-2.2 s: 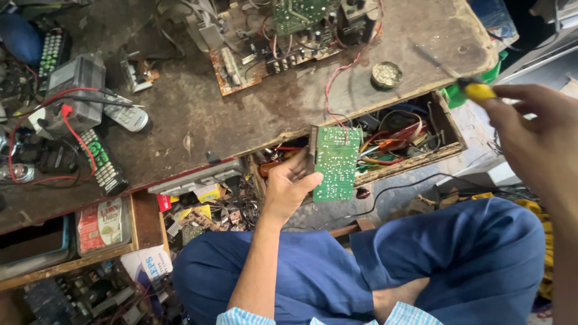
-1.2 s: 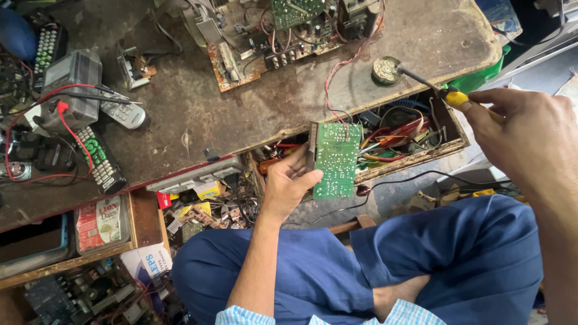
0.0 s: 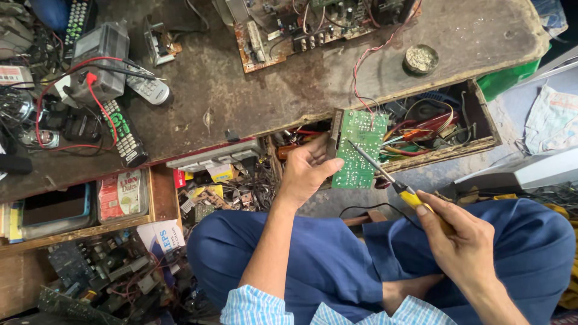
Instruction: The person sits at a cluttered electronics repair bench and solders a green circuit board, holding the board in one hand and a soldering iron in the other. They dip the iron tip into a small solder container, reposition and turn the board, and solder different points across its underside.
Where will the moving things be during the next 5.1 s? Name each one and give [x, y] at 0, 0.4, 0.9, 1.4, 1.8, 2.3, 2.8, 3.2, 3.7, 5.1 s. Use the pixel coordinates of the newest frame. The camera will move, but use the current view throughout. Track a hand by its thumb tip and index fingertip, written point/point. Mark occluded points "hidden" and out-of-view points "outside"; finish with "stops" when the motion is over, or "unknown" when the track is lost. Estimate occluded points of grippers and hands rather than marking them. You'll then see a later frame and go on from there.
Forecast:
yellow-handled soldering iron: [407, 194] [405, 193] [408, 186] [410, 183] [411, 182] [408, 186] [404, 194] [538, 145] [452, 180] [404, 196]
right hand: [421, 210]/[423, 193] [419, 207]/[419, 190] [423, 196]/[415, 185] [426, 191]/[416, 183] [426, 194]/[421, 181] [421, 197]/[416, 185] [417, 210]/[417, 193] [540, 165]/[538, 158] [463, 196]/[474, 177] [416, 212]/[412, 194]

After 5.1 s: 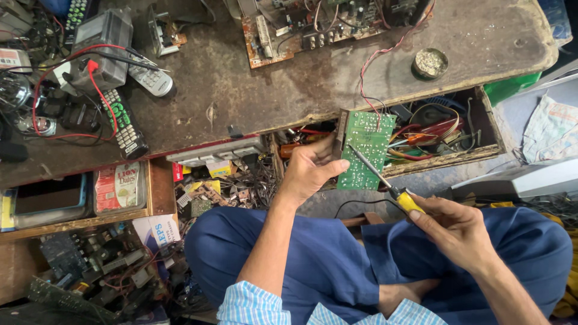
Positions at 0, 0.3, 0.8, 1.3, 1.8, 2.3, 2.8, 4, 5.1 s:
yellow-handled soldering iron: [404, 200] [404, 201] [404, 199] [509, 170] [446, 185] [415, 192] [408, 192] [472, 183] [414, 193]
right hand: [415, 216]/[411, 198] [415, 217]/[410, 200] [413, 217]/[413, 199] [507, 195]/[517, 177] [459, 211]/[467, 188] [428, 218]/[432, 191] [421, 209]/[416, 192] [489, 211]/[495, 191] [427, 209]/[430, 192]

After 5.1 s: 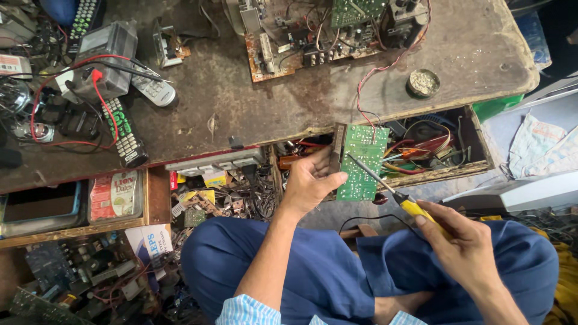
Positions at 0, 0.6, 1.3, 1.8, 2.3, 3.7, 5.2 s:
yellow-handled soldering iron: [408, 205] [409, 201] outside [480, 192] [415, 208] [406, 205] [414, 214]
right hand: [421, 221]/[423, 204] [423, 213]/[417, 201] [573, 183]/[574, 178] [484, 211]/[494, 193] [425, 225]/[430, 206] [414, 218]/[413, 203] [426, 242]/[430, 218]

